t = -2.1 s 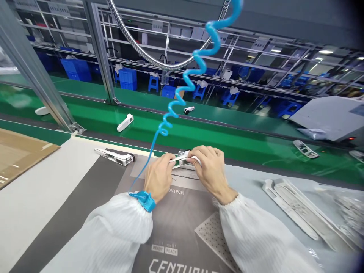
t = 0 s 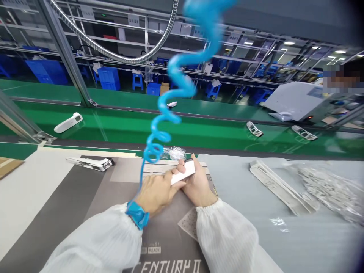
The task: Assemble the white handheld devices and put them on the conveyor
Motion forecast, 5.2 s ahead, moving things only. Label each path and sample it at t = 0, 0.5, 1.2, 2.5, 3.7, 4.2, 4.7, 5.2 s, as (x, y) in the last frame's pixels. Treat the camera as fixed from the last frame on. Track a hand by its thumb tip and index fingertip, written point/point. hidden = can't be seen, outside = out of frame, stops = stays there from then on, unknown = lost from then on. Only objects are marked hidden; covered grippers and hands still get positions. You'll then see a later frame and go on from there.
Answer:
white handheld device body: (182, 173) (162, 169) (130, 124) (63, 118) stops
white handheld device body: (92, 163) (92, 163) (92, 163) (158, 157) (146, 151) (151, 156) (162, 161) (175, 168)
white plastic device cover: hidden hidden hidden hidden (281, 185) (274, 178) (246, 170) (172, 174)
left hand: (181, 183)/(171, 176) (175, 171)/(174, 156) (129, 142)/(133, 136) (152, 159)/(152, 166) (141, 152)/(142, 162) (147, 154)/(146, 164) unknown
right hand: (196, 150)/(184, 163) (174, 159)/(165, 163) (173, 158)/(171, 157) (173, 163)/(173, 166) (188, 150)/(188, 152) (289, 194)/(289, 194) (254, 179)/(248, 177) (178, 178)/(177, 162)

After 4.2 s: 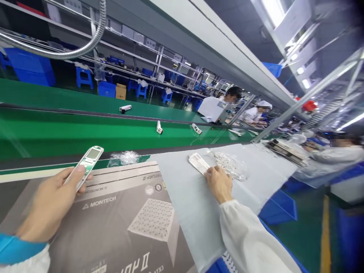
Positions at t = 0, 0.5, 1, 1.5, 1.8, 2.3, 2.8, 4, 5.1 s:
white handheld device body: (84, 167) (97, 170) (112, 174) (115, 166) (127, 177) (91, 176) (40, 132) outside outside
white handheld device body: (159, 127) (159, 127) (159, 127) (159, 127) (159, 127) (159, 127) (159, 127) (107, 173) (89, 165)
white plastic device cover: (200, 164) (182, 162) (117, 181) hidden hidden hidden hidden hidden hidden
right hand: (208, 172)/(208, 172) (188, 168)/(185, 167) (127, 183)/(127, 167) (138, 157)/(128, 160) (143, 157)/(135, 168) (120, 169)/(116, 169) (123, 164)/(123, 165) (117, 170)/(117, 169) (150, 156)/(150, 155)

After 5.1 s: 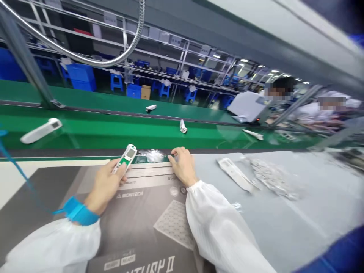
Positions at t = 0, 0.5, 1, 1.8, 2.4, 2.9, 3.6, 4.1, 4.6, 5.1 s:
white handheld device body: (125, 160) (125, 160) (129, 160) (148, 163) (143, 171) (121, 159) (93, 129) stops
white handheld device body: (183, 126) (183, 126) (183, 126) (183, 126) (183, 126) (183, 126) (144, 121) (139, 139) (153, 135) (138, 177)
white plastic device cover: (235, 174) (228, 166) (209, 166) (148, 166) hidden hidden hidden hidden hidden hidden
left hand: (131, 163)/(130, 165) (132, 162)/(131, 165) (134, 160)/(135, 161) (148, 174)/(152, 162) (152, 175)/(146, 160) (125, 161)/(122, 159) (149, 134)/(145, 129) (125, 144)/(125, 142) (145, 147)/(145, 143) (144, 169)/(147, 172)
right hand: (175, 156)/(175, 155) (231, 173)/(231, 173) unknown

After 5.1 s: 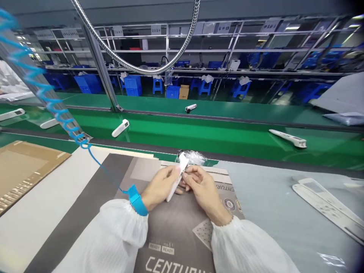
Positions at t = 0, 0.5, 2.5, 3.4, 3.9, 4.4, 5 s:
white handheld device body: (177, 176) (166, 161) (156, 155) (192, 186) (179, 173) (154, 166) (140, 128)
white plastic device cover: (330, 203) (330, 203) hidden (194, 192) hidden hidden hidden
left hand: (184, 169)/(185, 173) (174, 167)/(176, 171) (163, 154)/(166, 161) (189, 188)/(193, 178) (188, 184)/(180, 177) (185, 175)/(184, 163) (139, 140)/(139, 136)

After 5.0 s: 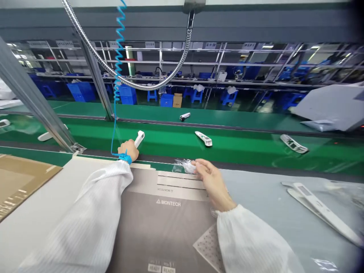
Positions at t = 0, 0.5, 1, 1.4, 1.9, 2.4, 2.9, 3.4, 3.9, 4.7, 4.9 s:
white handheld device body: (138, 140) (105, 141) stops
white handheld device body: (204, 138) (194, 138) (175, 182) (153, 172) (158, 170) (168, 174) (162, 175) (193, 181) (189, 186) (144, 140) (145, 140)
white plastic device cover: (324, 209) (324, 209) (324, 209) (324, 209) (294, 182) (266, 173) (178, 179) (189, 180) hidden hidden hidden
left hand: (136, 149)/(135, 145) (144, 155)/(143, 151) (176, 180)/(179, 179) (162, 171)/(163, 172) (163, 167)/(160, 167) (171, 170)/(165, 168) (172, 171)/(171, 171) (181, 185)/(184, 173) (183, 187)/(176, 168) (140, 145)/(139, 141) (140, 149)/(138, 141)
right hand: (197, 161)/(196, 160) (195, 143)/(200, 138) (195, 172)/(191, 163) (187, 176)/(187, 182) (275, 177)/(275, 176) (269, 172)/(268, 170) (185, 178)/(183, 163) (200, 167)/(188, 166) (195, 168)/(182, 171) (190, 170)/(184, 168) (190, 169)/(184, 168)

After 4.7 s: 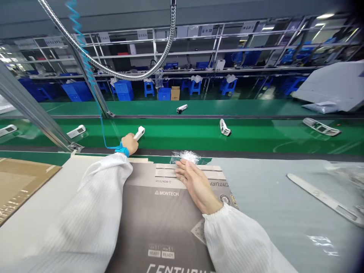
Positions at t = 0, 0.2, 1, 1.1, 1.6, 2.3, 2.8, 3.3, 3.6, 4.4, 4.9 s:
white handheld device body: (138, 134) (139, 134) (84, 138) stops
white handheld device body: (225, 127) (225, 127) (208, 129) (199, 128) (170, 170) (163, 163) (147, 159) (151, 160) (154, 161) (177, 177) (183, 168)
white plastic device cover: (321, 197) (321, 197) (321, 197) (321, 197) (321, 197) (321, 197) (321, 197) (325, 196) (215, 169) (177, 183) hidden
left hand: (137, 141)/(136, 137) (137, 144)/(134, 136) (157, 168)/(158, 166) (158, 168)/(159, 163) (178, 175)/(182, 176) (172, 167)/(174, 166) (156, 160)/(156, 160) (159, 160)/(159, 160) (153, 154)/(160, 161) (171, 178)/(175, 172) (180, 177)/(184, 167)
right hand: (186, 161)/(181, 160) (186, 160)/(180, 159) (209, 134)/(210, 129) (204, 129)/(203, 125) (188, 159)/(187, 156) (178, 156)/(181, 159) (191, 161)/(192, 159) (315, 186)/(342, 199) (218, 177)/(213, 166) (184, 185)/(186, 165) (194, 163)/(190, 161)

